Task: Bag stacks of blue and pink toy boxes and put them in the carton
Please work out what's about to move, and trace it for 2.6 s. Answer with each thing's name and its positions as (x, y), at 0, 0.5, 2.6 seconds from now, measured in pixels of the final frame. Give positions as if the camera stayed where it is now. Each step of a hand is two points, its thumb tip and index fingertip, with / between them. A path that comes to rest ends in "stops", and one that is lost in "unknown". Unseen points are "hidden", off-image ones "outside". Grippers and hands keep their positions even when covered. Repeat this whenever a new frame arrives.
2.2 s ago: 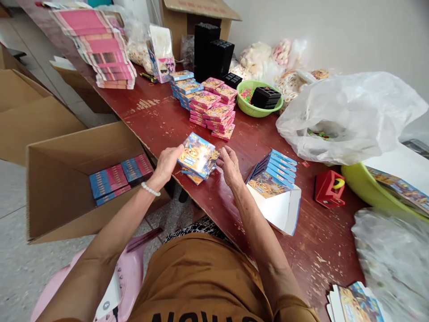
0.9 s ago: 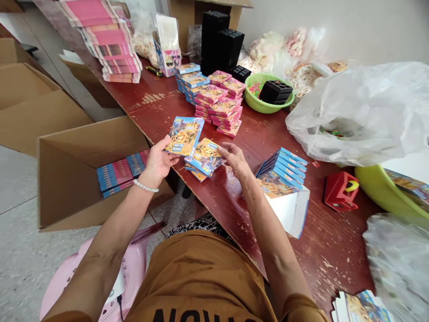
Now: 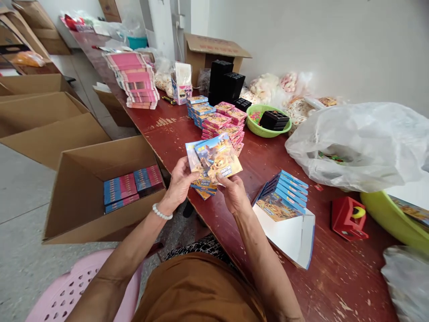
blue toy box: (196, 159) (211, 155) hidden
stack of blue toy boxes: (205, 186) (205, 186) (213, 178)
left hand: (201, 172)/(194, 159) (220, 165)/(203, 152) unknown
right hand: (217, 173)/(219, 169) (218, 174)/(224, 178) (217, 174)/(216, 174)

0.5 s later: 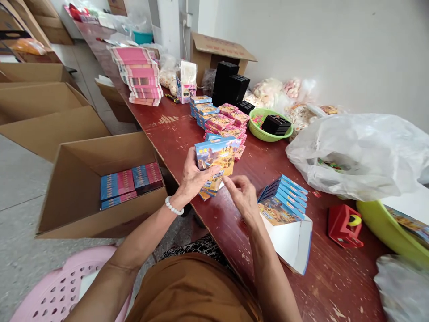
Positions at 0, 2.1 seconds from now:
right hand: (221, 175)/(225, 180) (219, 175)/(217, 175)

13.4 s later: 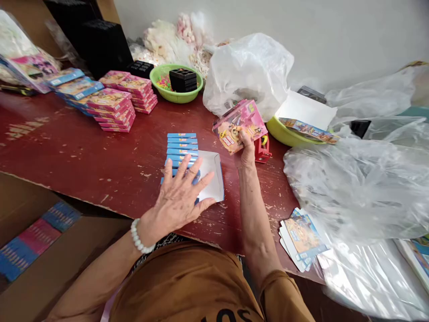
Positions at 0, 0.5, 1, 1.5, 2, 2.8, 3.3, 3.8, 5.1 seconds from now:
stack of pink toy boxes: (240, 126) (213, 147) (206, 156) (204, 158) (208, 162) stops
stack of pink toy boxes: (112, 109) (112, 109) (112, 109) (112, 109) (112, 109) (119, 120) (119, 149) (96, 147) (49, 106)
left hand: (211, 193)/(211, 173) (192, 192)/(190, 185) (206, 137)/(207, 133) (203, 145)/(200, 142) (121, 135)/(88, 124) (133, 140)/(93, 125) (82, 131)/(103, 149) (71, 154)/(80, 135) (66, 160)/(65, 126)
right hand: (240, 130)/(240, 122) (211, 157)/(214, 146) (199, 165)/(215, 141) (195, 172)/(213, 144) (232, 153)/(255, 134) (124, 99)/(143, 107) unknown

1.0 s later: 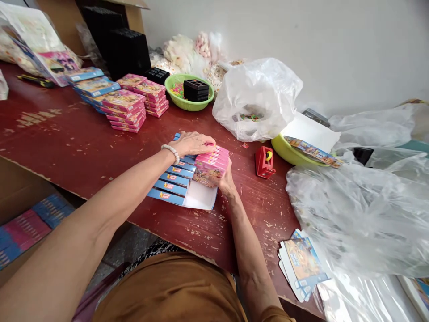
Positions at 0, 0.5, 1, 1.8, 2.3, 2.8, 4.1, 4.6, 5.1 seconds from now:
stack of pink toy boxes: (125, 110) (125, 110) (125, 110) (130, 120) (126, 148) (105, 144) (73, 102) (278, 178) (251, 199)
left hand: (214, 146)/(215, 142) (210, 154)/(207, 151) (129, 135)/(99, 120) (141, 141)/(104, 122) (94, 127)/(110, 146) (80, 148)/(91, 131) (82, 158)/(85, 123) (212, 188)/(226, 148) (211, 176)/(227, 155)
right hand: (204, 173)/(221, 151) (199, 180)/(219, 153) (238, 166)/(262, 150) (139, 101)/(155, 110) unknown

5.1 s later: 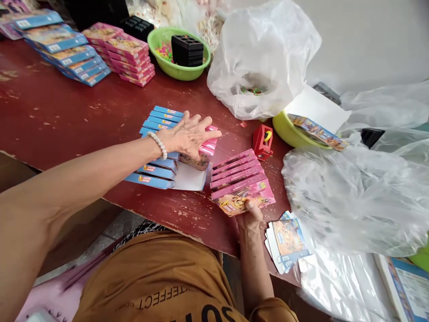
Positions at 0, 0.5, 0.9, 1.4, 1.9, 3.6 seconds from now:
stack of pink toy boxes: (241, 182) (250, 190) (259, 125) (211, 102) (204, 105) (258, 125)
left hand: (201, 158)/(219, 134) (203, 160)/(221, 133) (204, 192)/(212, 188) (204, 176)/(207, 173) (201, 171)/(204, 168) (190, 189)/(199, 187)
right hand: (244, 197)/(236, 180) (250, 204)/(252, 191) (260, 126)/(254, 121) (219, 96)/(210, 99) (206, 103)/(204, 105) (262, 139)/(255, 118)

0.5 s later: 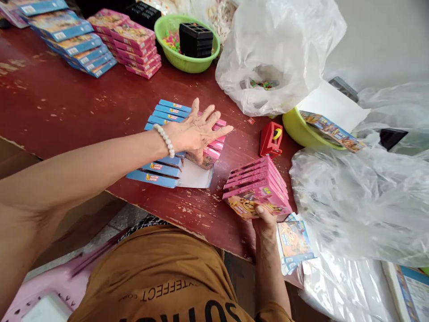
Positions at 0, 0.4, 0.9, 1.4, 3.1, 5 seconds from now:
stack of pink toy boxes: (257, 190) (270, 122) (219, 95) (212, 99) (271, 121) hidden
left hand: (209, 157)/(230, 130) (209, 190)/(217, 186) (209, 173)/(212, 171) (206, 168)/(209, 165) (195, 186)/(204, 184) (189, 143)/(199, 128)
right hand: (256, 204)/(259, 190) (271, 123)/(265, 117) (228, 89)/(218, 93) (215, 97)/(211, 99) (276, 138)/(268, 115) unknown

